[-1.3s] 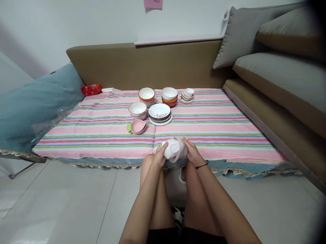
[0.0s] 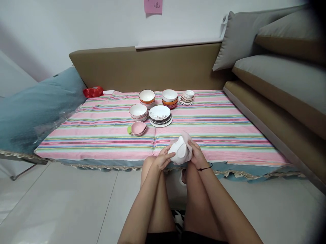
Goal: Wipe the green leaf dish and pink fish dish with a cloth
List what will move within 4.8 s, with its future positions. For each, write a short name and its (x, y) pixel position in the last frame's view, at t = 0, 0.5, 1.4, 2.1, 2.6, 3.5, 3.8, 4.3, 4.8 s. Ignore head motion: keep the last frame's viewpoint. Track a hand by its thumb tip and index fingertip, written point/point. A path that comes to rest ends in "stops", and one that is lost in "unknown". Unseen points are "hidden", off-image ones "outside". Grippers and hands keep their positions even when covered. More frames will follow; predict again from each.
green and white leaf dish: (178, 150) (174, 147) (178, 149) (176, 148) (176, 147) (176, 146) (175, 146) (171, 142) (175, 145)
pale pink cloth: (187, 146) (181, 149) (185, 150) (184, 148) (184, 149) (183, 148) (183, 149) (180, 150) (183, 150)
left hand: (176, 154)/(177, 144) (173, 148)/(173, 140) (176, 151)/(177, 143) (174, 150)/(174, 141) (173, 150)/(174, 142) (173, 149)/(173, 140) (175, 151)/(174, 143) (173, 149)/(168, 143) (176, 154)/(174, 145)
right hand: (187, 140)/(185, 138) (182, 144)/(180, 140) (188, 138)/(183, 138) (184, 140)/(181, 142) (184, 141)/(181, 141) (183, 142)/(182, 142) (182, 142)/(181, 142) (179, 144)/(177, 142) (181, 142)/(180, 144)

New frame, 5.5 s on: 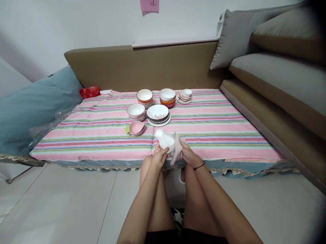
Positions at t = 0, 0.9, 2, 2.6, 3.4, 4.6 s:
green and white leaf dish: (166, 141) (172, 144) (171, 144) (177, 146) (180, 147) (177, 146)
pale pink cloth: (177, 148) (183, 147) (179, 148) (183, 152) (188, 146) (185, 145)
left hand: (170, 148)/(165, 139) (165, 143)/(166, 141) (168, 146)/(167, 145) (174, 151)/(174, 145) (179, 163)/(180, 149) (179, 160)/(178, 143)
right hand: (175, 144)/(172, 139) (183, 139)/(181, 137) (181, 140)/(180, 137) (188, 136)/(186, 140) (191, 136)/(185, 137) (182, 137)/(181, 133)

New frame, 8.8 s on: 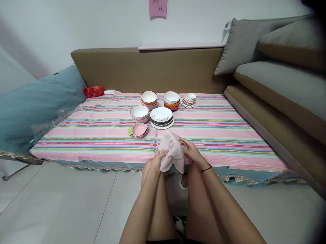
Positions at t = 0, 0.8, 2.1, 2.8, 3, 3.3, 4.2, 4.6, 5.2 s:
green and white leaf dish: hidden (166, 139) (171, 146) (167, 146) (162, 146) (166, 146) hidden hidden hidden
pale pink cloth: (172, 151) (176, 151) (178, 158) (176, 157) (174, 155) (175, 152) (178, 151) (181, 153) (179, 155)
left hand: (169, 151)/(167, 147) (170, 151)/(165, 148) (166, 145)/(169, 143) (174, 150)/(167, 144) (170, 147)/(164, 143) (174, 148)/(168, 142) unknown
right hand: (179, 148)/(177, 138) (182, 144)/(182, 147) (182, 146)/(182, 141) (180, 146)/(179, 142) (178, 147)/(177, 145) (174, 153)/(175, 153) (180, 145)/(180, 140) (181, 146)/(180, 141) (180, 145)/(180, 145)

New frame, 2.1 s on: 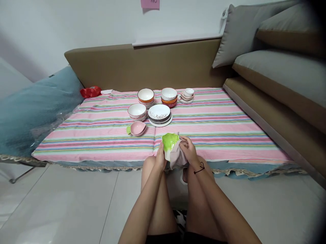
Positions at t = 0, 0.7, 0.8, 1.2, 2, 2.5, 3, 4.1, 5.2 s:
green and white leaf dish: (170, 143) (165, 143) (160, 143) (164, 143) hidden hidden hidden (173, 147) (174, 148)
pale pink cloth: (176, 155) (175, 154) (172, 152) (173, 149) (176, 148) (179, 150) (178, 152) stops
left hand: (164, 142)/(167, 141) (172, 147)/(165, 142) (168, 144)/(162, 140) (172, 145)/(166, 139) unknown
right hand: (180, 143)/(180, 138) (178, 143)/(177, 138) (176, 144)/(175, 142) (173, 150)/(174, 149) (178, 142)/(179, 137) (179, 142)/(178, 137) (178, 142)/(178, 142) (179, 141)/(179, 139) (179, 142)/(180, 138)

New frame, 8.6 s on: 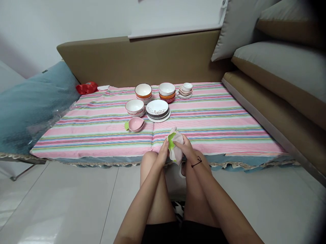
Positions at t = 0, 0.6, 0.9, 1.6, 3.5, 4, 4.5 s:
green and white leaf dish: (171, 143) (173, 143) (173, 144) (173, 143) hidden (171, 141) (163, 136)
right hand: (177, 137)/(177, 134) (178, 136)/(179, 133) (178, 137)/(178, 133) (178, 136)/(177, 133) (177, 137)/(176, 134) (176, 138)/(175, 137) (171, 145)/(170, 135)

